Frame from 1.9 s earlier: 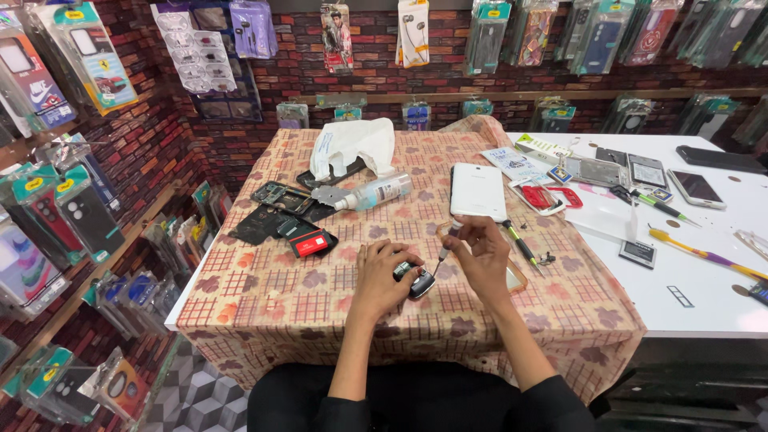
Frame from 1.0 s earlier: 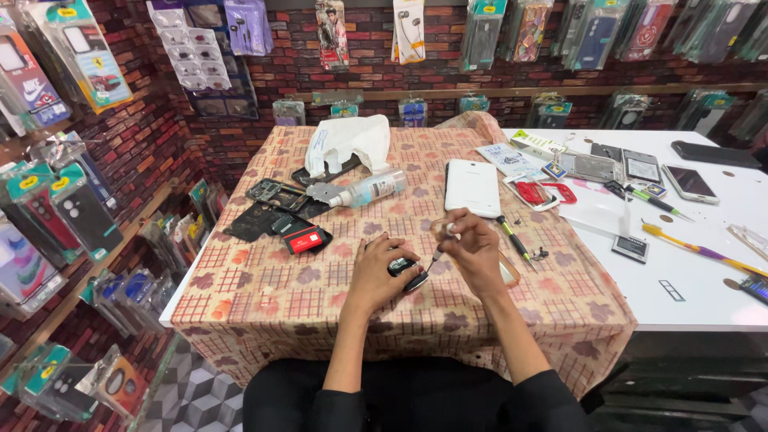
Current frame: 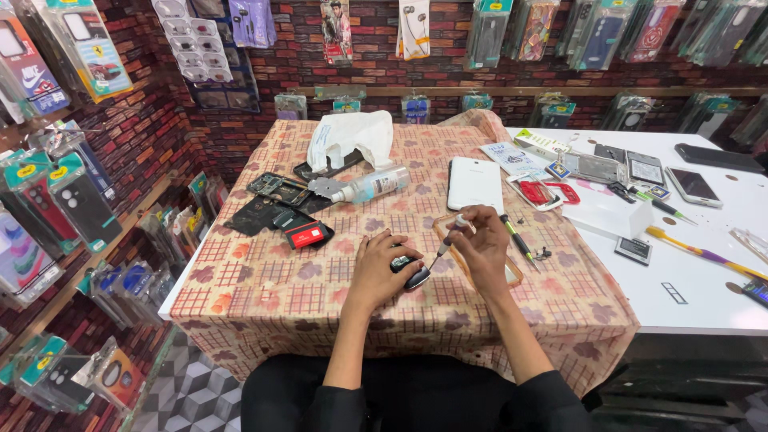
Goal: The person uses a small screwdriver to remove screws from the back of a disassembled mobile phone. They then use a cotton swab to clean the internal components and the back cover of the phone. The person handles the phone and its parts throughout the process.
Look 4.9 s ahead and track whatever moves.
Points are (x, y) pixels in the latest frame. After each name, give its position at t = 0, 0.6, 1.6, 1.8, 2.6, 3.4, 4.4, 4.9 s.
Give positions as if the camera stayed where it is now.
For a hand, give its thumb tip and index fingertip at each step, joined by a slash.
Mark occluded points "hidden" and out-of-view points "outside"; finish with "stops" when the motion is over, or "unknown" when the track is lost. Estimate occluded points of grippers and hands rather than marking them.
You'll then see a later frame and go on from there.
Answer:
small black mobile phone with open back: (409, 271) (407, 265) (409, 258) (412, 262) (485, 212) (422, 269) stops
small purple-handled screwdriver: (446, 242) (443, 238) (455, 214) (415, 226) (536, 208) (411, 241) (468, 248) (454, 251)
left hand: (420, 266)/(417, 260) (419, 266)/(413, 251) (423, 259)/(410, 240) (424, 263)/(398, 227) (417, 247)/(390, 211) (405, 250)/(398, 223) (431, 290)/(424, 260) (430, 289)/(423, 262)
right hand: (455, 228)/(466, 216) (449, 236)/(456, 213) (445, 217)/(449, 203) (411, 237)/(409, 222) (491, 213)/(492, 200) (411, 258)/(404, 243) (458, 254)/(480, 229) (453, 256)/(461, 239)

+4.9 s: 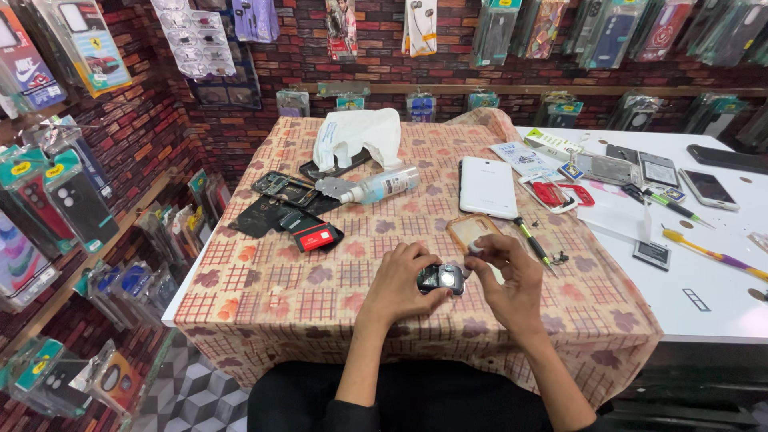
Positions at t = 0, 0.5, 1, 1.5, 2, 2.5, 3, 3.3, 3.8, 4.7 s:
small black mobile phone with open back: (437, 278) (438, 278) (437, 279) (438, 278) (437, 278) (436, 270) (446, 264) (437, 264) (488, 198) (435, 271)
small purple-handled screwdriver: (472, 257) (481, 257) (455, 256) (471, 258) (476, 259) (483, 249) (461, 232) (453, 252) (521, 209) (478, 265)
left hand: (445, 296)/(437, 267) (454, 299)/(439, 266) (453, 294)/(439, 260) (453, 296)/(438, 263) (453, 298)/(438, 264) (450, 298)/(443, 256) (422, 284)/(439, 247) (413, 269)/(427, 243) (420, 256)/(412, 219) (413, 275)/(427, 248)
right hand: (471, 262)/(480, 244) (490, 252)/(500, 238) (461, 255)/(460, 242) (481, 246)/(480, 238) (487, 252)/(490, 241) (500, 238)/(503, 225) (441, 244)/(434, 225) (449, 285)/(451, 259) (494, 215)/(498, 203) (475, 279)/(471, 269)

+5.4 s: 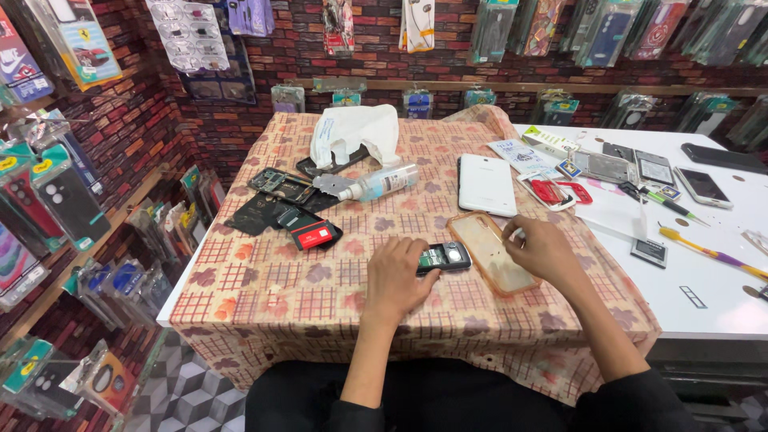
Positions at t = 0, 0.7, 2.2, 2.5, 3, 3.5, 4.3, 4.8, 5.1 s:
small black mobile phone with open back: (439, 257) (412, 243) (428, 282) stops
small purple-handled screwdriver: (517, 238) (480, 257) (444, 270) (450, 272) (460, 270) stops
left hand: (436, 274)/(424, 250) (441, 269)/(435, 268) (435, 287)/(434, 277) stops
right hand: (506, 244)/(508, 235) (479, 241)/(485, 230) (438, 284)/(451, 252) (445, 285)/(462, 258) (459, 285)/(471, 257) (456, 284)/(479, 255) (460, 285)/(465, 258) (461, 291)/(473, 259) (459, 277)/(474, 252)

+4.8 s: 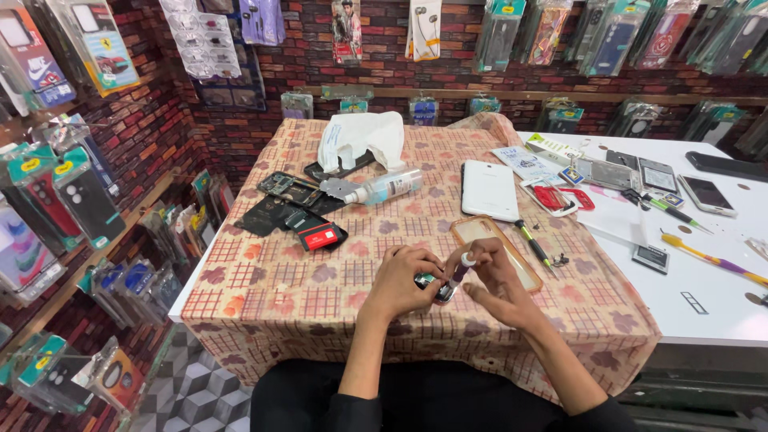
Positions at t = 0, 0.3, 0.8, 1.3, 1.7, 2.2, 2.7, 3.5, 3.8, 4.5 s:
small purple-handled screwdriver: (461, 270) (462, 269) (445, 270) (476, 254) (487, 252) (481, 261) (466, 272) (455, 280) (448, 280) (459, 271)
left hand: (439, 286)/(440, 283) (440, 284)/(439, 282) (440, 290)/(435, 282) (446, 285)/(439, 282) (430, 284)/(440, 283) (412, 281)/(430, 284) (415, 283)/(423, 285) stops
right hand: (462, 291)/(475, 260) (461, 278)/(476, 253) (449, 285)/(449, 260) (482, 256)/(496, 235) (491, 247)/(515, 227) (483, 256)/(507, 234) (464, 273)/(488, 248) (445, 291)/(460, 270) (452, 285)/(456, 272) (452, 285)/(469, 262)

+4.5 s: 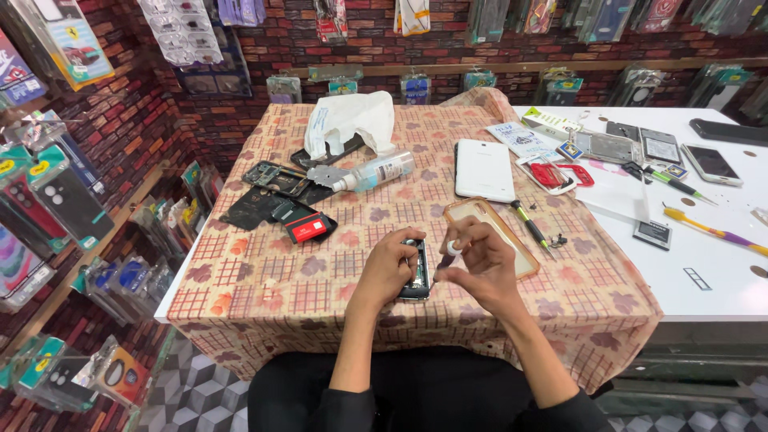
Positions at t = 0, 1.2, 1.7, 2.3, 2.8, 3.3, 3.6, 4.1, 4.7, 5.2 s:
small black mobile phone with open back: (415, 269) (417, 271) (427, 272) (430, 273) (427, 271) (430, 266) (431, 267) (432, 266) (429, 256) (434, 254)
small purple-handled screwdriver: (446, 258) (444, 241) (444, 247) (456, 257) (457, 254) (462, 255) (467, 251) (460, 243) (436, 215) (426, 219)
left hand: (410, 269)/(407, 272) (406, 262)/(417, 256) (412, 254)/(420, 251) (415, 260)/(420, 255) (426, 268)/(426, 261) (439, 284)/(427, 273) (438, 282)/(426, 272) (436, 280)/(425, 273) (430, 275)/(427, 269) (431, 278)/(436, 271)
right hand: (440, 273)/(457, 248) (435, 256)/(452, 212) (434, 263)/(456, 224) (444, 272)/(469, 235) (443, 270)/(464, 237) (461, 271)/(475, 245) (469, 257)/(482, 232) (464, 247)/(469, 223) (425, 231)/(419, 218) (427, 234)/(426, 236)

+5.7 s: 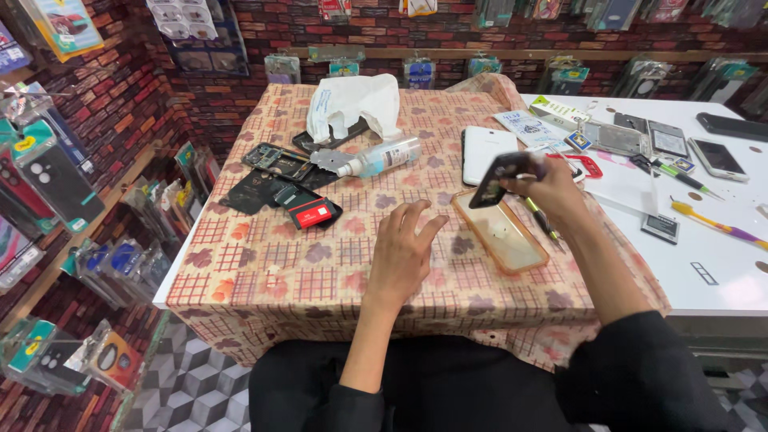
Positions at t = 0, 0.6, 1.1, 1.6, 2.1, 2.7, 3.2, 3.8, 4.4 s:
small black mobile phone with open back: (500, 180) (508, 194) (508, 206) (480, 193) (438, 258) stops
small purple-handled screwdriver: (536, 168) (546, 190) (543, 192) (521, 179) (445, 212) (491, 229) (490, 232) (478, 245) (477, 240)
left hand: (423, 246)/(442, 218) (422, 242)/(441, 216) (422, 242)/(439, 216) (424, 224)/(426, 206) (419, 240)/(418, 204) (449, 277)/(439, 269) stops
right hand: (504, 185)/(504, 170) (511, 200)/(516, 186) (510, 211)/(516, 204) (489, 202)/(504, 194) (440, 224)/(429, 198) (485, 232)/(511, 201) (481, 237)/(507, 209) (469, 251)/(491, 228) (481, 244)/(491, 226)

